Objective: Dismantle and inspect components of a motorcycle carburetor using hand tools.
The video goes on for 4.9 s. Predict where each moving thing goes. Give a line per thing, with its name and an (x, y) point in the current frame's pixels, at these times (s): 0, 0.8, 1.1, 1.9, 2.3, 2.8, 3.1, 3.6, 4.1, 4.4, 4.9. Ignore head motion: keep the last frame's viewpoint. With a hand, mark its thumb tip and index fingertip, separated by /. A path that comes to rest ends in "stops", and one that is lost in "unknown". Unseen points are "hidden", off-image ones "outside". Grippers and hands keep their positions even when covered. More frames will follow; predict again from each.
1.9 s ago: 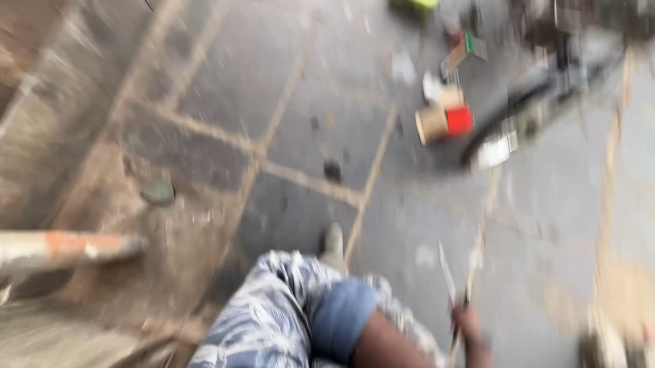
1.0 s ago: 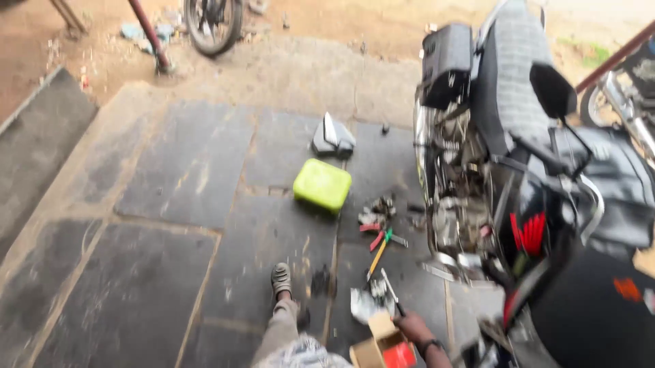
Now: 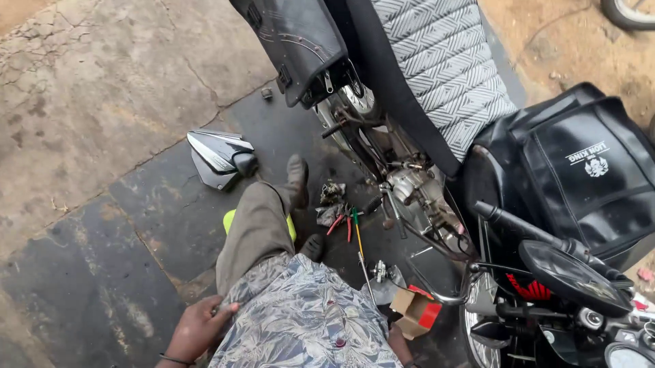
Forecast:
T-handle socket wrench: (368, 286) (336, 204) (324, 207) (342, 222) (361, 231) (348, 232) (356, 233) (355, 233) (348, 230) stops
lime green plastic container: (233, 222) (274, 215) (257, 230) (289, 234) stops
left hand: (240, 312)/(223, 319) (307, 185)/(297, 180) (281, 219)/(283, 214) (335, 223)/(339, 228) (336, 235)/(338, 234) (337, 227)/(342, 226) (334, 228)/(341, 221) (335, 213)/(336, 211) (344, 201)/(348, 182) (337, 197)/(344, 178) (336, 199)/(348, 189)
right hand: (386, 366)/(392, 356) (333, 222)/(340, 219) (330, 217)/(332, 225) (349, 234)/(354, 237) (358, 237)/(360, 238) (344, 234)/(345, 233) (353, 239)/(354, 240) (346, 255)/(348, 259) (334, 222)/(337, 220) (338, 230)/(342, 229) (345, 233)/(349, 231)

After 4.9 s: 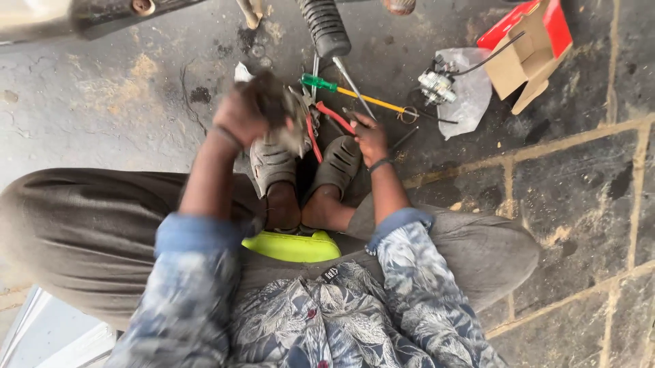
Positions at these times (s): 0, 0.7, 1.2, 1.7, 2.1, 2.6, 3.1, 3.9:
old tarnished carburetor: (278, 110) (324, 307) (306, 325) (301, 333) (296, 337) (293, 341) (297, 327) (293, 310)
red-handled pliers: (315, 114) (315, 114) (315, 114) (315, 114) (315, 114) (315, 114) (315, 114) (329, 114)
steel screwdriver bit: (350, 117) (383, 318) (351, 316) (354, 314) (348, 312) (347, 313) (331, 296) (321, 266)
left hand: (283, 112)/(268, 69) (332, 292)/(357, 263) (329, 290)/(347, 278) (333, 300)/(346, 297) (330, 309)/(339, 295) (331, 328)/(352, 307) (324, 305)/(339, 290) (310, 276)/(323, 269)
right hand: (356, 119)/(357, 109) (388, 328)/(399, 304) (362, 324)/(366, 304) (361, 324)/(370, 301) (359, 316)/(366, 297) (349, 323)/(349, 309) (340, 295)/(336, 272) (334, 145)/(351, 96)

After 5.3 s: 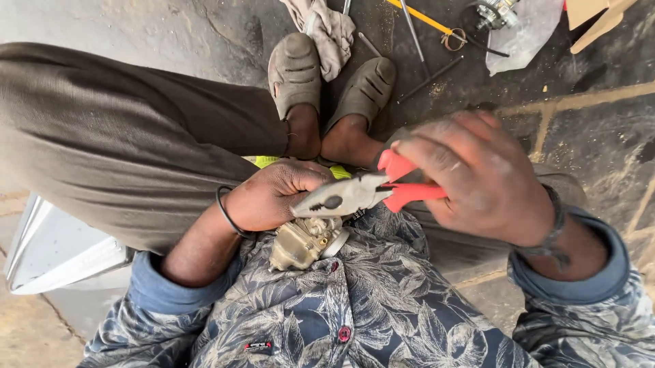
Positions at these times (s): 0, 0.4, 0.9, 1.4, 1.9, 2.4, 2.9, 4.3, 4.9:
red-handled pliers: (381, 189) (403, 151) (468, 117) (365, 185) (414, 126) outside (572, 30) (493, 27) (580, 3)
steel screwdriver bit: hidden (334, 204) (338, 206) (335, 205) (332, 205) (338, 199) (338, 193) (332, 192) (336, 180)
left hand: (330, 210)/(341, 201) (327, 210)/(337, 201) (326, 214)/(341, 204) (324, 208)/(335, 202) (323, 210)/(334, 204) (327, 208)/(338, 204) (331, 204)/(338, 204) (326, 210)/(335, 212) (332, 200)/(334, 203)
right hand: (416, 174)/(408, 141) (406, 186)/(395, 147) (405, 166)/(386, 144) (396, 180)/(381, 154) (438, 138)/(425, 129) (460, 114)/(475, 86) (411, 134)/(411, 118) (450, 124)/(441, 89) (404, 142)/(406, 117)

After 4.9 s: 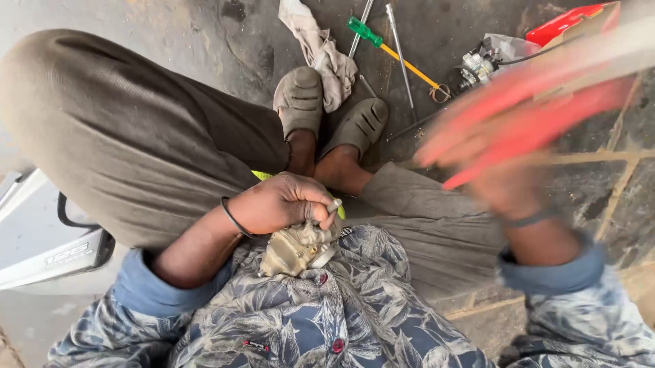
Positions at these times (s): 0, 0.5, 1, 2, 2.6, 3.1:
old tarnished carburetor: (298, 249) (299, 253) (295, 251) (301, 250) (302, 238) (303, 231)
red-handled pliers: (548, 97) (343, 206) (411, 137) (598, 113) (318, 96) (319, 105)
steel screwdriver bit: (334, 205) (314, 216) (329, 205) (332, 205) (321, 193) (323, 192)
left hand: (329, 223)/(329, 227) (323, 220)/(327, 223) (321, 217)/(326, 218) (326, 219)/(326, 224) (320, 206)/(323, 210) (315, 192)/(331, 192)
right hand: (399, 178)/(403, 156) (409, 199)/(378, 170) (433, 179)/(405, 135) (549, 125)/(546, 122) (338, 122)/(335, 97) (405, 135)/(417, 126)

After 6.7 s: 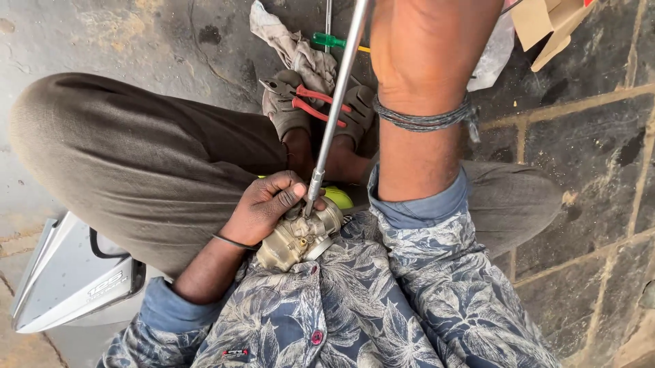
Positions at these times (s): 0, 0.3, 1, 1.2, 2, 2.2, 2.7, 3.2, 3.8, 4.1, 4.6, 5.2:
T-handle socket wrench: hidden hidden hidden (444, 7) (411, 86) (401, 91) (419, 95) (398, 118) (395, 137) (402, 137) (408, 125) (402, 119)
old tarnished carburetor: (299, 235) (303, 235) (333, 131) (344, 119) (337, 141) (333, 143) hidden hidden hidden hidden hidden hidden
steel screwdriver bit: (309, 206) (311, 206) (335, 97) (345, 93) (356, 131) (354, 126) hidden hidden hidden hidden hidden hidden
left hand: (303, 189)/(313, 200) (304, 188)/(317, 200) (319, 71)/(318, 89) (335, 73)/(331, 86) (344, 114)/(340, 113) (338, 108)/(346, 101) (396, 116)/(400, 101) (378, 142)/(382, 122) (381, 133)/(376, 100) (394, 149)/(388, 129) (380, 136)/(387, 127) (387, 131)/(384, 117)

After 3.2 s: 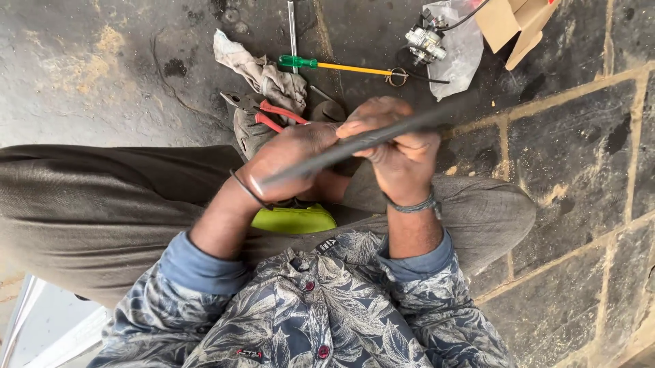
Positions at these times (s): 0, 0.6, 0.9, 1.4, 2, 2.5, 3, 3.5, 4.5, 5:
T-handle socket wrench: (350, 140) (350, 160) (356, 159) (364, 145) (357, 140) (354, 146) (356, 121) (359, 109) (485, 101) (465, 94)
steel screwdriver bit: hidden hidden hidden hidden hidden hidden (296, 145) (299, 144) (347, 122) (346, 89)
left hand: (338, 163)/(338, 143) (340, 154)/(330, 122) (356, 168)/(348, 149) (341, 156)/(348, 146) (347, 150)/(343, 136) (343, 160)/(342, 149) (323, 169)/(325, 114) (317, 172)/(319, 121) (323, 146)/(318, 110) (325, 98)/(333, 80)
right hand: (350, 150)/(351, 129) (331, 173)/(336, 153) (381, 160)/(368, 133) (357, 156)/(367, 131) (359, 146)/(373, 117) (340, 156)/(346, 135) (352, 128)/(350, 123) (370, 106)/(374, 97) (543, 87)/(539, 81) (535, 90)/(525, 88)

